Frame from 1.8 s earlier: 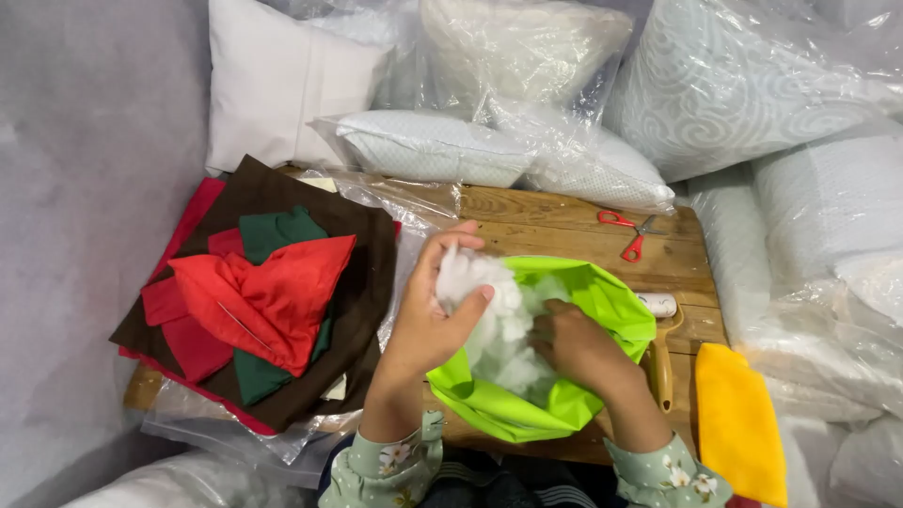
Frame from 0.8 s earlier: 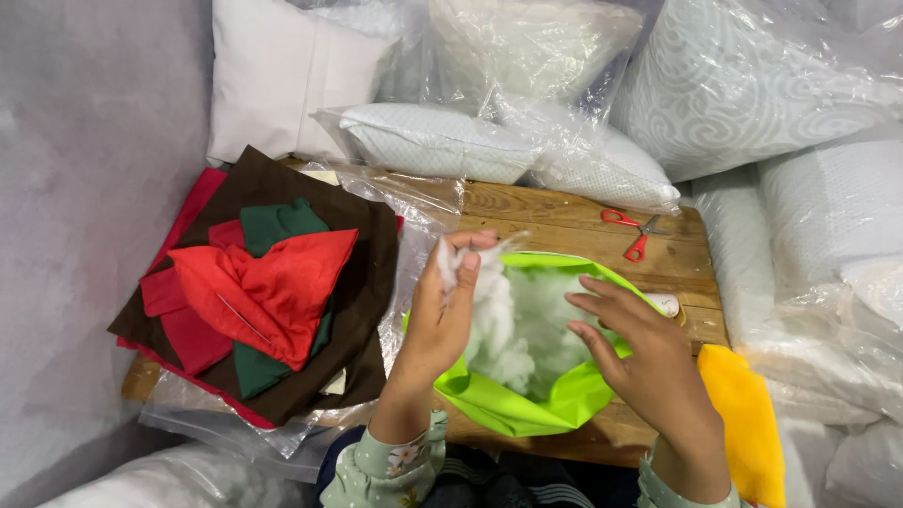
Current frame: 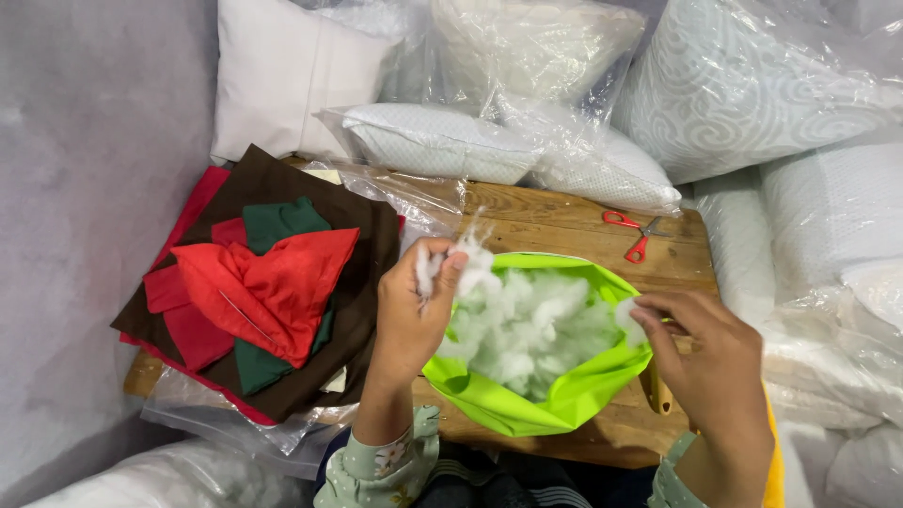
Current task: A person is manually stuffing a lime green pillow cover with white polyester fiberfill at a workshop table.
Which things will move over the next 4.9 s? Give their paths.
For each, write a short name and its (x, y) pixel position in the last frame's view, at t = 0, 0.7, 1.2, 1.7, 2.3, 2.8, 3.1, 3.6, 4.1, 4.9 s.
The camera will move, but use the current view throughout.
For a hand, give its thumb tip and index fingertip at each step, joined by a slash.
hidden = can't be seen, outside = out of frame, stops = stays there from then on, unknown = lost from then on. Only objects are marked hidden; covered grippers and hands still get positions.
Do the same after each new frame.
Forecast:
lime green pillow cover: (536, 343) (536, 343) (536, 343) (536, 343) (536, 343) (538, 339) (548, 338) (551, 344) (564, 331) (538, 357)
clump of white fiberfill: (454, 268) (466, 296) (529, 321) (554, 336) hidden hidden hidden hidden hidden hidden
left hand: (458, 257)/(455, 265) (501, 295)/(497, 288) (506, 346)/(573, 281) (518, 319)/(551, 259) (482, 286)/(507, 273) (488, 347)/(493, 324) (515, 309)/(518, 281) (463, 288)/(464, 264) (413, 278)/(440, 249) (430, 310)/(408, 253)
right hand: (639, 311)/(637, 303) (647, 298)/(645, 300) (579, 341)/(581, 297) (610, 335)/(584, 330) (595, 363)/(584, 334) (579, 346)/(571, 323) (607, 357)/(600, 318) (676, 330)/(678, 346) (723, 327)/(730, 357) (701, 336)/(716, 297)

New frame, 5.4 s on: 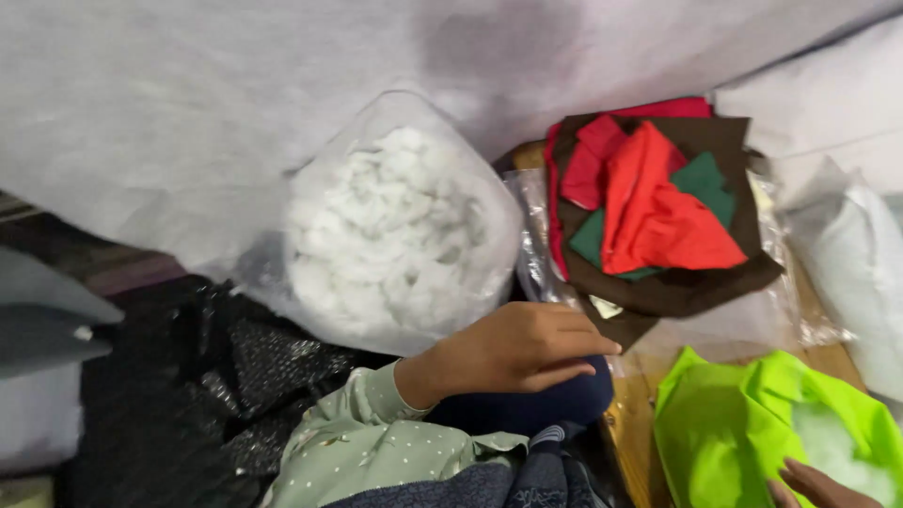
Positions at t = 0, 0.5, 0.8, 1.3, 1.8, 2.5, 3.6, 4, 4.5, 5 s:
clump of white fiberfill: hidden hidden hidden (535, 290) (789, 490) outside outside (874, 394) outside outside
left hand: (601, 370)/(613, 354) (395, 284)/(399, 253) (395, 291)/(400, 249) (436, 333)/(441, 210) outside/(895, 464) outside outside (875, 403)/outside (876, 503)/outside outside
right hand: (754, 477)/(755, 435) (428, 308)/(403, 257) (456, 299)/(425, 279) (494, 276)/(489, 260) (733, 463)/(743, 462) outside outside outside outside outside

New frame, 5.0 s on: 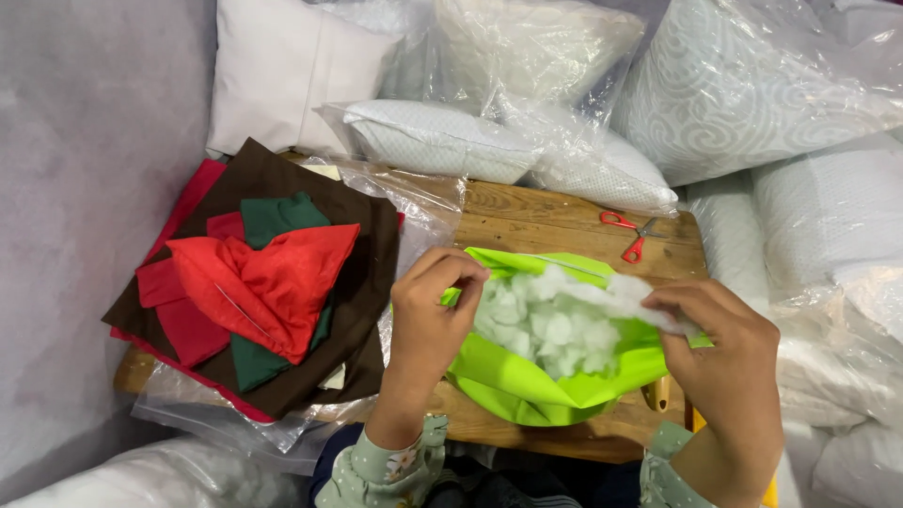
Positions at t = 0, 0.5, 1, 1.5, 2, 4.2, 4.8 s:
lime green pillow cover: (550, 337) (550, 337) (552, 342) (565, 342) (565, 347) (377, 417) (377, 417)
left hand: (476, 276)/(488, 279) (527, 328)/(537, 316) (505, 337)/(515, 301) (450, 307)/(447, 258) (466, 296)/(445, 249) (535, 210)/(556, 221) (179, 497)/(180, 478)
right hand: (678, 331)/(643, 307) (561, 369)/(557, 342) (632, 337)/(617, 319) (563, 345)/(548, 337) (688, 313)/(699, 284) unknown

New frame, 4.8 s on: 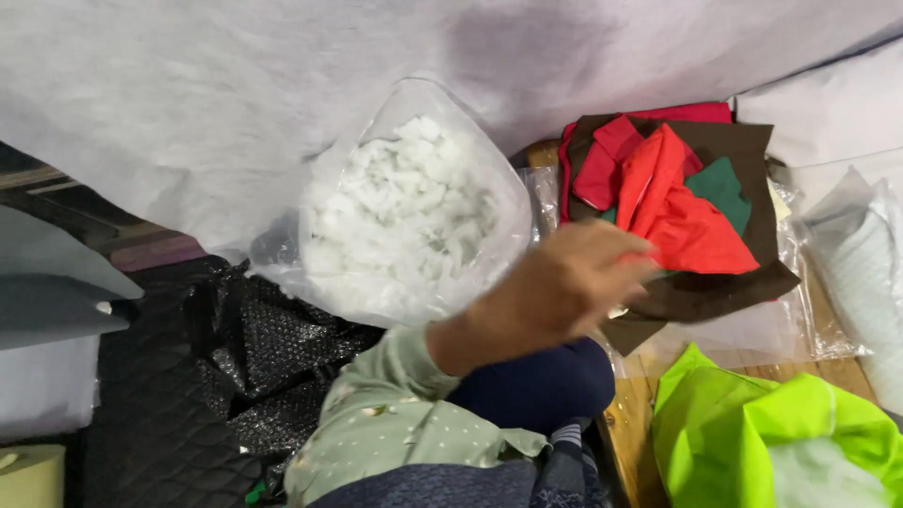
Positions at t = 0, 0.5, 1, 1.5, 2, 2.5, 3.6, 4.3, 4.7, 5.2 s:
clump of white fiberfill: hidden hidden (450, 220) (467, 244) (739, 383) (873, 476) outside (866, 454) outside (901, 504)
left hand: (634, 286)/(653, 281) (485, 186)/(446, 138) (443, 235)/(448, 210) (448, 243)/(455, 230) (733, 368)/(724, 359) (867, 464)/(896, 466) (898, 448)/(900, 442) (876, 440)/(876, 425) outside (896, 500)/(891, 474)

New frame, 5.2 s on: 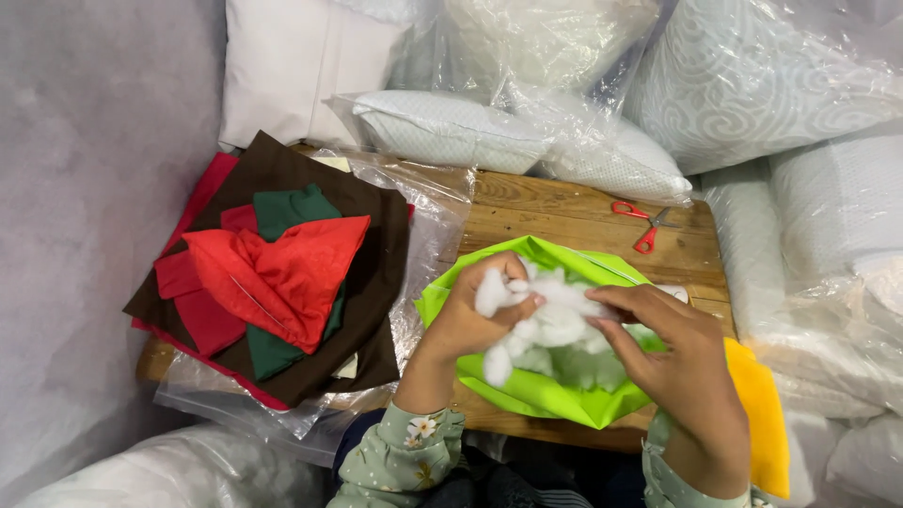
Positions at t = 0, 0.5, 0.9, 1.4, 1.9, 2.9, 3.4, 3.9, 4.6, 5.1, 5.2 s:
clump of white fiberfill: (536, 310) (465, 280) (472, 274) (516, 300) (460, 276) (500, 306) (484, 283) (534, 293) (452, 265) (479, 269) (488, 269)
left hand: (539, 299)/(516, 297) (467, 253)/(442, 258) (484, 249)/(456, 250) (540, 283)/(517, 267) (476, 259)/(449, 252) (516, 279)/(507, 264) (482, 256)/(488, 237) (543, 286)/(536, 263) (478, 259)/(457, 253) (486, 259)/(483, 246) (498, 263)/(490, 246)
right hand: (591, 318)/(590, 300) (718, 331)/(705, 331) (567, 326)/(554, 322) (565, 344)/(586, 287) (588, 353)/(586, 347) (607, 331)/(600, 338) (539, 346)/(533, 300) (552, 332)/(561, 284) (685, 293)/(682, 287) (559, 340)/(539, 315) (560, 343)/(551, 305)

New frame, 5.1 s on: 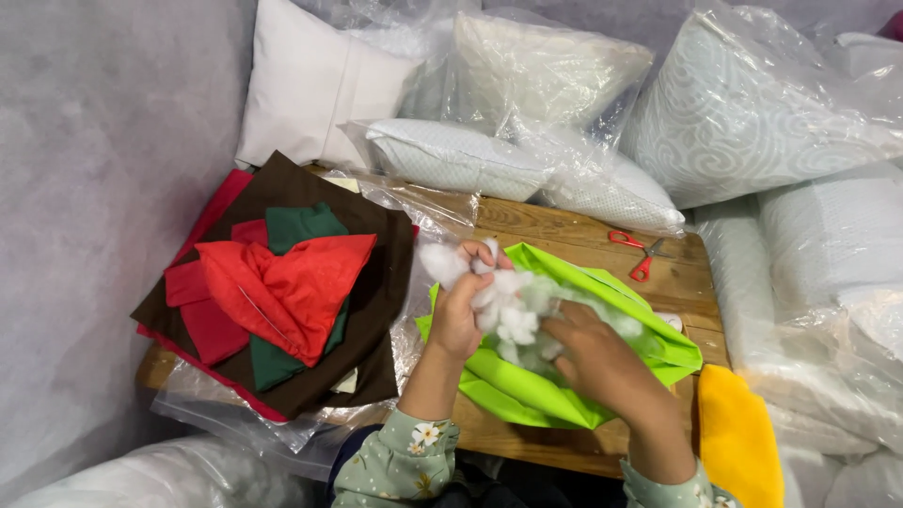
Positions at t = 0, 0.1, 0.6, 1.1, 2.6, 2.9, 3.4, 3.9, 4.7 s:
clump of white fiberfill: (483, 285) (491, 285) (486, 283) (507, 295) (488, 278) (524, 286) (493, 286) (509, 292) (495, 285)
left hand: (490, 276)/(487, 264) (501, 281)/(494, 264) (507, 289)/(491, 271) (523, 292)/(509, 283) (495, 265)/(497, 246) (536, 296)/(533, 248) (511, 285)/(515, 265) (533, 296)/(542, 259) (510, 275)/(528, 253)
right hand: (556, 359)/(538, 334) (558, 360)/(550, 323) (601, 325)/(595, 327) (554, 325)/(552, 309) (555, 335)/(555, 322) (567, 326)/(584, 274) (666, 325)/(639, 310) (557, 352)/(575, 287) (637, 318)/(621, 299)

